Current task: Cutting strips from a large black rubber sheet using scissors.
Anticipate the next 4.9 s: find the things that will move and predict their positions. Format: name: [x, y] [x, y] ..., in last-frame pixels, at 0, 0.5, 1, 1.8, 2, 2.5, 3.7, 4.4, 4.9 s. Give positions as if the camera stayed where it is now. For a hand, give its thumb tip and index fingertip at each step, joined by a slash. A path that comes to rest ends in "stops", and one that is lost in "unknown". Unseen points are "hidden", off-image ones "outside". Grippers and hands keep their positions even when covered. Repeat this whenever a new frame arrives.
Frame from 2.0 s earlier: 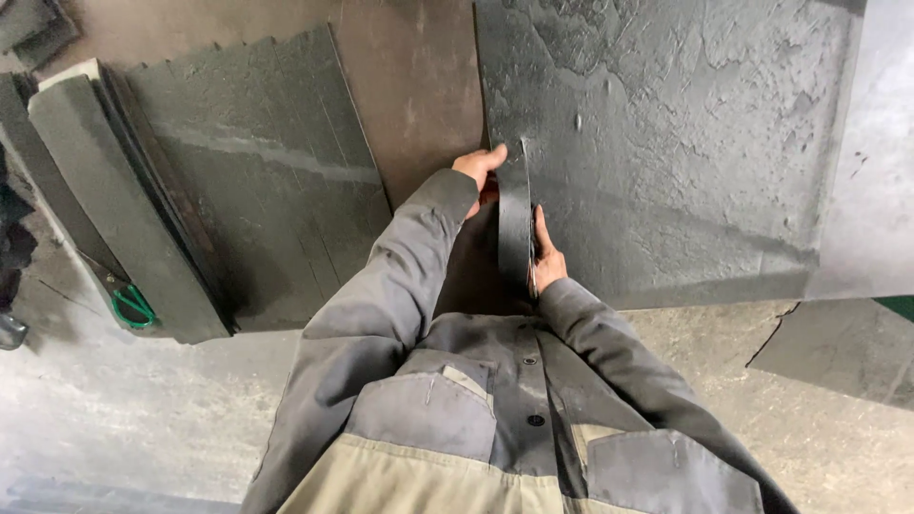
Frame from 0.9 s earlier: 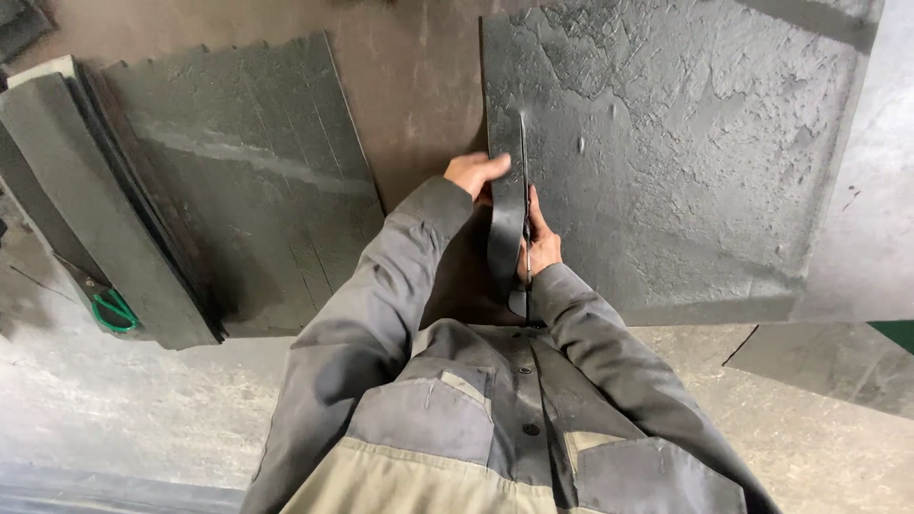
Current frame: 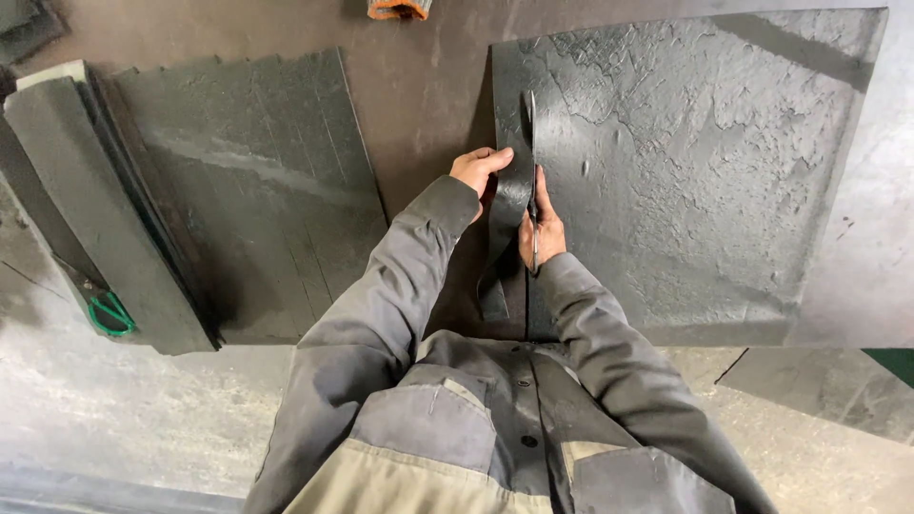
large metal scissors: [534, 191] [529, 188] [541, 144] [533, 144] [537, 151] [516, 241] [454, 252] [450, 235] [452, 252]
black rubber strip: [510, 197] [501, 188] [490, 159] [476, 171] [461, 206] [426, 276] [359, 302] [345, 319] [373, 326]
left hand: [508, 150]/[511, 160] [509, 92]/[517, 107] [510, 97]/[514, 106] [486, 108]/[505, 127] [476, 211]/[462, 199] [435, 231]/[451, 238] [451, 332]/[433, 309] [448, 346]/[427, 310] [446, 340]/[431, 309]
right hand: [528, 212]/[541, 167] [517, 203]/[539, 168] [525, 163]/[548, 119] [525, 166]/[544, 120] [523, 172]/[545, 132] [500, 266]/[525, 234] [439, 268]/[455, 237] [432, 258]/[452, 223] [440, 269]/[461, 238]

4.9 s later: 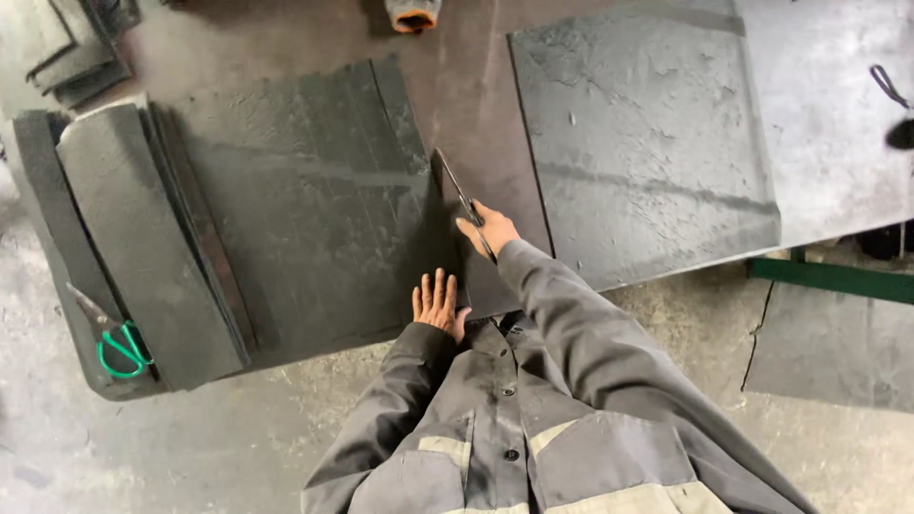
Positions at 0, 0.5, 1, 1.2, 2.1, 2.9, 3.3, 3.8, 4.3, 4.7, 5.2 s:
large metal scissors: [468, 208] [575, 274] [560, 326] [562, 343] [536, 306] [534, 300] [533, 301] [530, 300] [527, 302] stops
left hand: [468, 310]/[451, 276] [477, 285]/[459, 264] [507, 260]/[494, 264] [504, 259]/[493, 262] [501, 260]/[489, 263] [501, 260]/[503, 259] [501, 261]/[504, 262] [501, 263]/[504, 265] [500, 264]/[503, 266] [502, 258]/[504, 259] [496, 246]/[499, 251]
right hand: [460, 222]/[474, 199] [564, 289]/[573, 268] [559, 341]/[558, 321] [564, 357]/[562, 339] [532, 322]/[533, 304] [527, 319]/[530, 300] [527, 319]/[530, 301] [526, 316]/[530, 297] [520, 317]/[523, 296] [520, 321]/[525, 300] [520, 325]/[532, 298]

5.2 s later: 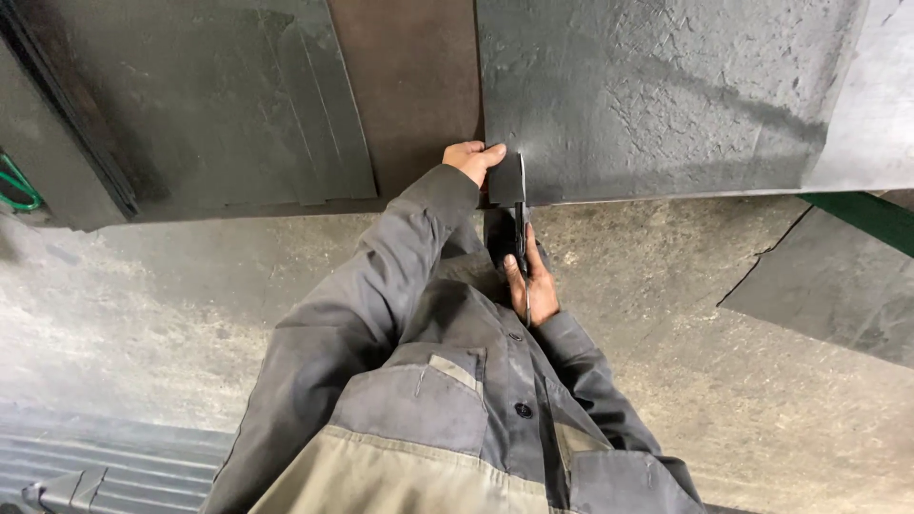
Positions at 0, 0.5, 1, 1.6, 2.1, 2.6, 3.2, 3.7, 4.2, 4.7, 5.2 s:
large metal scissors: [523, 237] [529, 204] [524, 205] [531, 170] [524, 174] [558, 186] [561, 132] [551, 134] [572, 98] [571, 101] [575, 106]
black rubber strip: [503, 171] [508, 167] [503, 161] [511, 144] [505, 144] [537, 145] [541, 129] [530, 112] [549, 101] [549, 94] [554, 66]
left hand: [501, 147]/[505, 153] [505, 153]/[508, 156] [504, 153]/[510, 156] [502, 140]/[508, 148] [501, 141]/[507, 148] [530, 122]/[533, 134] [537, 131]/[539, 140] [528, 62]/[535, 78] [548, 82]/[550, 88] [549, 82]/[555, 90] [552, 19]/[555, 32]
right hand: [509, 257]/[532, 222] [511, 223]/[537, 185] [512, 224]/[536, 186] [512, 198]/[536, 153] [516, 198]/[535, 151] [536, 205]/[561, 166] [536, 170]/[568, 119] [534, 168]/[564, 123] [545, 134]/[573, 89] [547, 133]/[577, 86] [553, 128]/[590, 82]

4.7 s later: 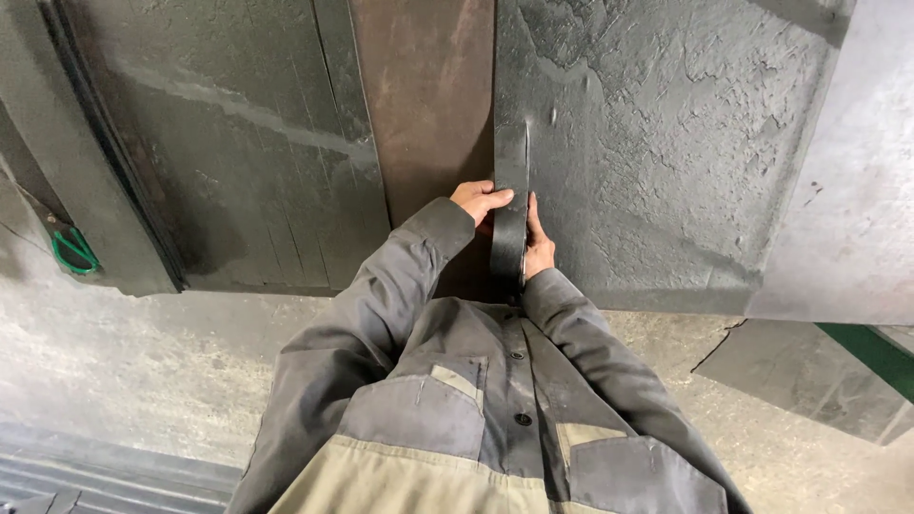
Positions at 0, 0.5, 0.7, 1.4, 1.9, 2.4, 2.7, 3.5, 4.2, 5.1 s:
large metal scissors: [528, 206] [531, 210] [536, 173] [533, 170] [542, 145] [544, 131] [541, 126] [560, 80] [554, 80] [513, 207]
black rubber strip: [510, 200] [506, 164] [509, 152] [514, 112] [508, 85] [521, 56] [526, 34] [510, 7] [498, 69] [338, 257]
left hand: [509, 192]/[515, 195] [510, 144]/[514, 151] [513, 145]/[516, 152] [518, 131]/[523, 139] [519, 86]/[525, 96] [524, 89]/[531, 98] [528, 65]/[531, 79] [536, 26]/[538, 42] [510, 35]/[523, 69] [435, 200]/[454, 187]
right hand: [508, 231]/[534, 194] [513, 228]/[544, 191] [509, 205]/[541, 160] [515, 193]/[542, 151] [528, 170]/[553, 126] [533, 154]/[548, 110] [530, 154]/[548, 111] [544, 102]/[564, 57] [545, 104]/[566, 58] [494, 224]/[514, 197]

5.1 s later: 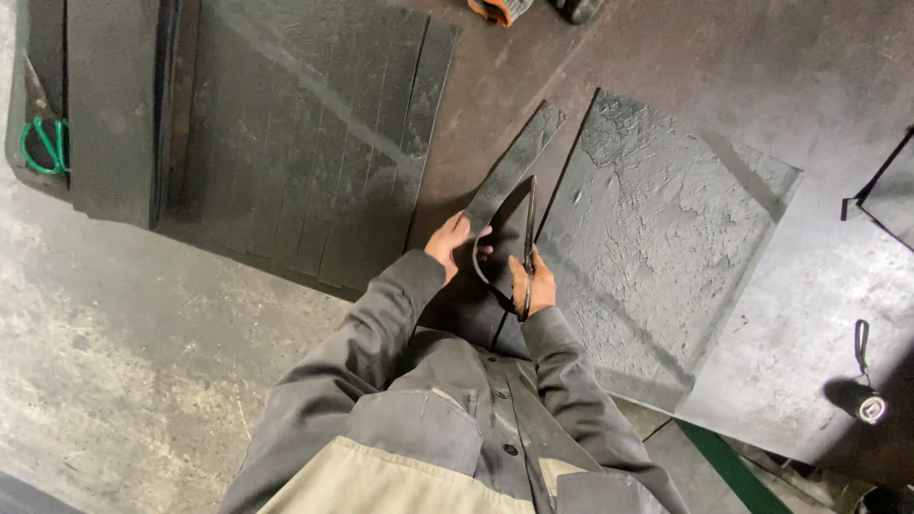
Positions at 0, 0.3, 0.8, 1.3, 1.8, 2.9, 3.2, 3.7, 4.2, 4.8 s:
large metal scissors: [530, 250] [525, 243] [508, 186] [485, 205] [496, 207] [531, 321] [517, 343] [493, 381] [492, 348] [494, 338]
black rubber strip: [483, 211] [470, 219] [459, 203] [442, 188] [462, 187] [461, 220] stops
left hand: [467, 222]/[480, 219] [475, 287]/[468, 271] [452, 293]/[432, 259] [443, 291]/[433, 267] [443, 293]/[427, 259] [431, 306]/[427, 272] [481, 291]/[467, 273] [481, 278]/[464, 265] [486, 284]/[466, 274] [484, 285]/[463, 274]
right hand: [512, 259]/[531, 243] [506, 252]/[519, 237] [489, 196]/[509, 183] [468, 215]/[487, 196] [474, 219]/[491, 201] [512, 327]/[526, 309] [505, 350]/[519, 331] [484, 394]/[491, 372] [480, 361]/[488, 339] [481, 352]/[490, 329]

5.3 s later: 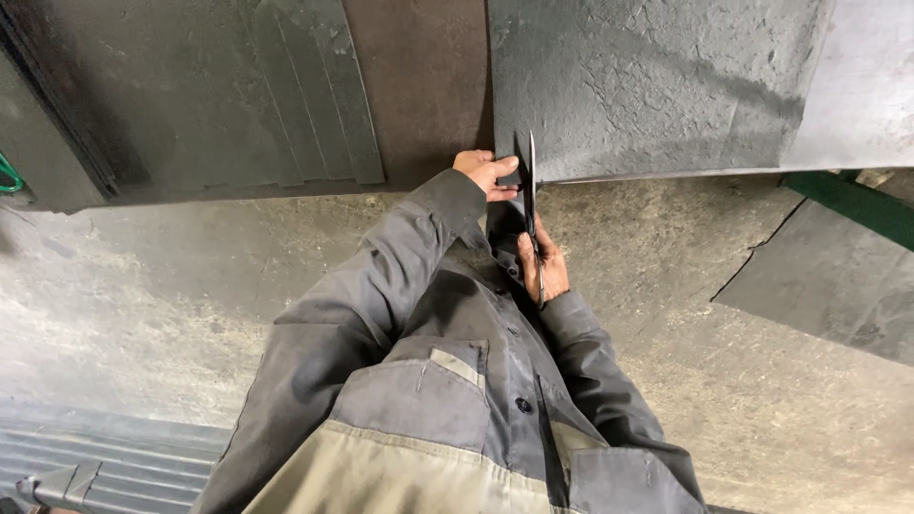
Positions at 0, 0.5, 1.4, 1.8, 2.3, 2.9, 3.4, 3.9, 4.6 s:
large metal scissors: [533, 220] [529, 221] [533, 196] [530, 197] [537, 157] [532, 162] [557, 177] [559, 126] [555, 146]
black rubber strip: hidden [511, 158] [512, 154] [510, 150] [515, 133] [513, 133] [537, 136] [537, 121] [537, 115]
left hand: [512, 160]/[498, 155] [514, 161]/[515, 163] [512, 150]/[517, 155] [518, 145]/[522, 150] [512, 122]/[516, 133] [513, 123]/[521, 133] [537, 108]/[534, 117] [536, 110]/[541, 121] [536, 65]/[542, 76]
right hand: [521, 237]/[529, 210] [514, 236]/[526, 214] [515, 214]/[541, 176] [518, 217]/[539, 178] [513, 183]/[538, 140] [522, 185]/[541, 141] [538, 198]/[563, 156] [535, 157]/[563, 112] [531, 177]/[562, 130]

